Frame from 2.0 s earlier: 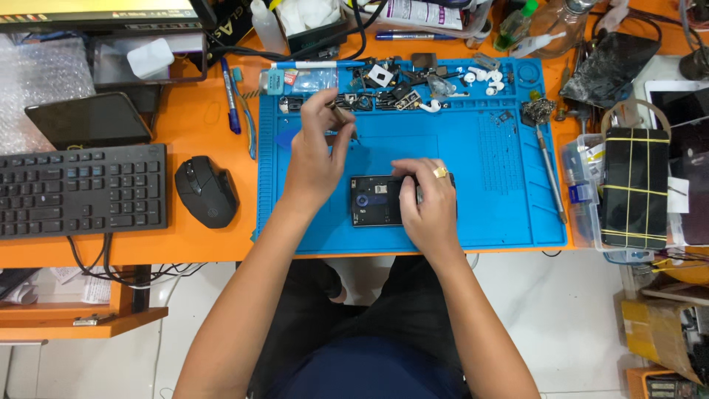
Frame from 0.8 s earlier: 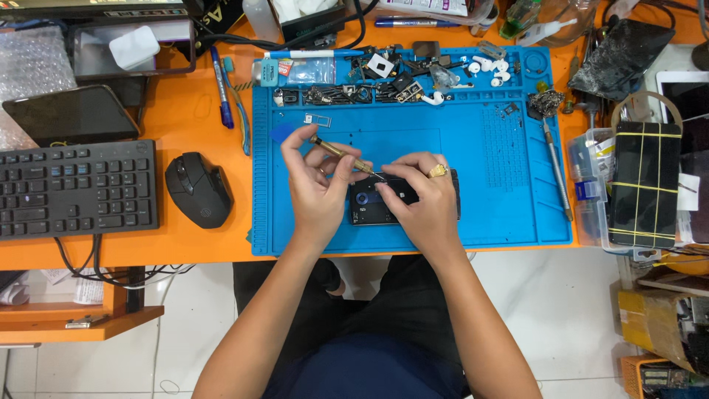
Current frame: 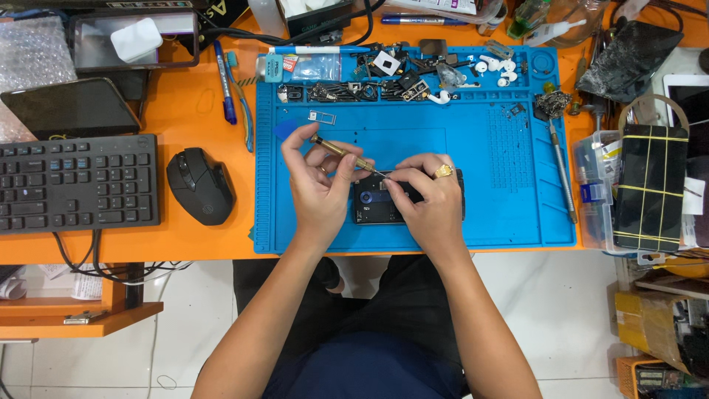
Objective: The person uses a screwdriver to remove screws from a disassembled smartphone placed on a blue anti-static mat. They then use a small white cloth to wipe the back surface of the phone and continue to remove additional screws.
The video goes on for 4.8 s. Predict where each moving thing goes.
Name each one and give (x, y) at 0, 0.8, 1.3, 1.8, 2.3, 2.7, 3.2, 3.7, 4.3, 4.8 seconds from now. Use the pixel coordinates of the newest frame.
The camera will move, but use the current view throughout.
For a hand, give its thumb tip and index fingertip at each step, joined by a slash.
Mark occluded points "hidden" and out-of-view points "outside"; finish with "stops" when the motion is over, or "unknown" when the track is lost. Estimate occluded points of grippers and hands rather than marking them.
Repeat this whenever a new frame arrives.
gold precision screwdriver: (347, 155) (342, 156) (321, 157) (375, 154) (464, 152) (477, 160) (488, 157) (492, 157) (491, 160) (460, 143)
left hand: (353, 155)/(318, 125) (349, 155)/(312, 127) (328, 154)/(286, 129) (386, 159)/(353, 126) (467, 159)/(478, 128) (483, 165)/(501, 145) (501, 156)/(518, 143) (508, 158)/(517, 146) (503, 162)/(513, 155) (462, 148)/(462, 110)
right hand: (388, 176)/(388, 179) (390, 176)/(391, 177) (496, 154)/(503, 162) (509, 155)/(519, 164) (517, 155)/(525, 164) (511, 154)/(519, 162) (495, 156)/(501, 162) (493, 159)/(500, 161) (491, 158)/(498, 160) (481, 161)/(487, 166)

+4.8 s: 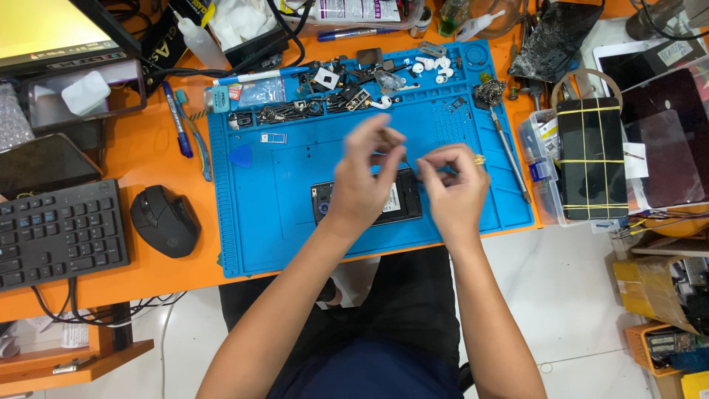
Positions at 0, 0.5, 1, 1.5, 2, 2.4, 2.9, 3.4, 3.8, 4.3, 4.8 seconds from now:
gold precision screwdriver: (392, 145) (379, 146) (375, 151) (252, 168) (268, 169) (363, 160) (368, 164) (372, 161) (374, 164) (374, 156) (380, 160)
black smartphone with back cover off: (367, 201) (367, 201) (367, 201) (362, 202) (333, 211) stops
left hand: (398, 149)/(385, 114) (383, 145)/(354, 113) (388, 154)/(370, 126) (254, 166)/(209, 155) (277, 166)/(229, 149) (370, 168)/(361, 139) (376, 169)/(373, 145) (390, 156)/(398, 145) (395, 159)/(397, 146) (388, 157)/(389, 142) (394, 160)/(397, 153)
right hand: (423, 158)/(428, 162) (405, 164)/(411, 167) (385, 181)/(402, 149) (374, 228)/(353, 181) (357, 229)/(355, 178) (371, 232)/(378, 175) (372, 232)/(379, 178) (373, 232)/(387, 186) stops

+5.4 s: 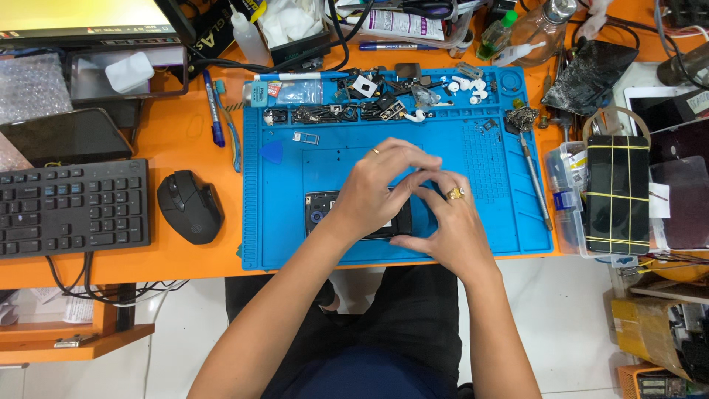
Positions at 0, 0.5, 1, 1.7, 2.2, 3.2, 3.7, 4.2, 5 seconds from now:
gold precision screwdriver: (419, 174) (311, 127) (323, 130) (383, 187) (385, 189) (401, 192) (424, 198) (429, 202) (415, 201)
left hand: (430, 173)/(442, 163) (313, 128)/(285, 91) (326, 131)/(306, 99) (388, 187)/(363, 157) (390, 189)/(366, 159) (409, 199)/(405, 171) (437, 193)/(447, 184) (436, 197)/(450, 187) (423, 198)/(446, 177)
right hand: (393, 241)/(412, 194) (395, 235)/(405, 194) (456, 198)/(440, 171) (411, 210)/(416, 202) (415, 207)/(418, 210) (396, 235)/(407, 200) (400, 233)/(416, 206) stops

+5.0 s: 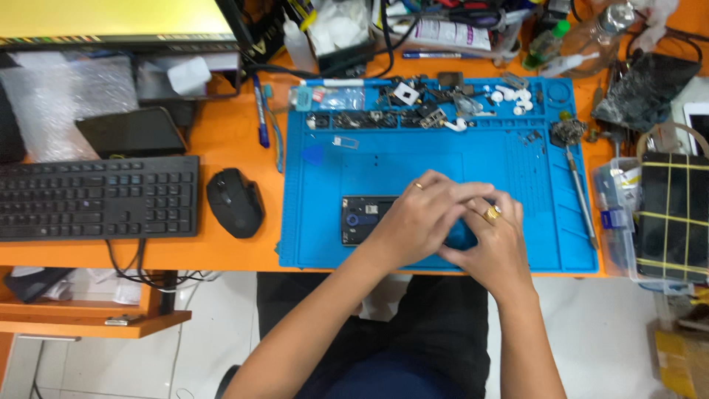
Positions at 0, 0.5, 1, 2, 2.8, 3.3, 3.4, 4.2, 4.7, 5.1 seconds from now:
gold precision screwdriver: (456, 208) (359, 133) (370, 149) (427, 197) (444, 211) (447, 213) (447, 213) (459, 215) (461, 220) (466, 223)
left hand: (465, 206)/(491, 186) (364, 143)/(345, 107) (378, 156)/(343, 118) (431, 201)/(408, 167) (447, 220)/(446, 195) (450, 219)/(454, 199) (449, 219)/(454, 199) (476, 217)/(493, 206) (478, 223)/(492, 213) (470, 221)/(491, 214)
right hand: (434, 240)/(452, 214) (431, 236)/(443, 203) (442, 224)/(449, 202) (450, 217)/(453, 219) (451, 216)/(452, 215) (452, 215)/(450, 214) (452, 215)/(450, 214) (454, 214)/(461, 215) (457, 211)/(468, 217) (457, 212)/(466, 218)

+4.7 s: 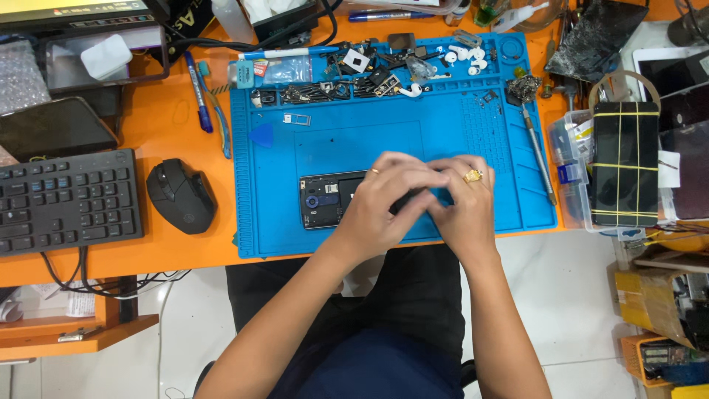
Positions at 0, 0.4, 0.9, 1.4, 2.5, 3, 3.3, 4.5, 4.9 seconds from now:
gold precision screwdriver: (418, 192) (423, 194) (421, 195) (384, 166) (396, 174) (402, 189) (404, 195) (419, 213) (422, 214)
left hand: (435, 193)/(448, 181) (427, 191)/(447, 183) (421, 193)/(440, 175) (387, 168)/(358, 136) (399, 179)/(382, 151) (410, 197)/(405, 170) (410, 202)/(411, 177) (433, 211)/(439, 205) (439, 214)/(449, 205)
right hand: (418, 183)/(430, 187) (418, 183)/(427, 188) (430, 176)/(432, 186) (419, 184)/(424, 187) (415, 187)/(420, 187) (436, 192)/(408, 188) (434, 193)/(410, 190) (414, 190)/(405, 189) (411, 191)/(408, 191)

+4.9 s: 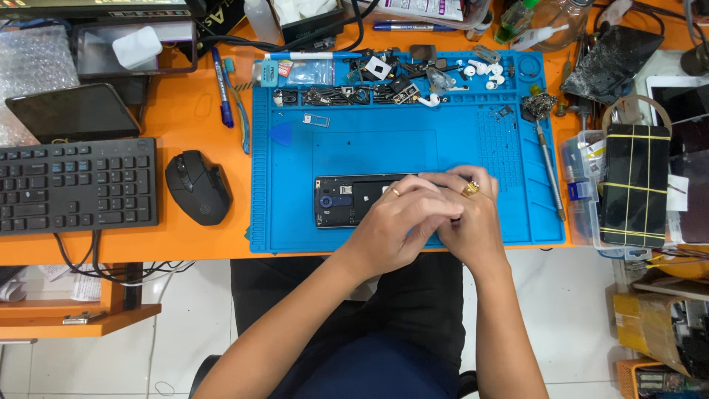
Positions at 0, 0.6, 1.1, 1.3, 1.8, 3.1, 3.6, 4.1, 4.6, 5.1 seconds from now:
gold precision screwdriver: (439, 219) (375, 157) (326, 124) (326, 124) (339, 154) (338, 156) (339, 156) (336, 155) (282, 156) (273, 169)
left hand: (456, 221)/(467, 213) (390, 166)/(371, 122) (337, 127)/(323, 102) (337, 128)/(322, 104) (353, 154)/(330, 133) (354, 156)/(330, 134) (356, 155)/(333, 135) (352, 154)/(328, 135) (298, 150)/(241, 121) (284, 165)/(241, 140)
right hand: (425, 197)/(422, 198) (444, 197)/(420, 195) (435, 189)/(420, 186) (405, 176)/(395, 167) (372, 179)/(377, 165) (378, 171)/(380, 174) (375, 171)/(378, 174) (375, 173)/(381, 175) (450, 153)/(427, 171) (435, 152)/(429, 167)

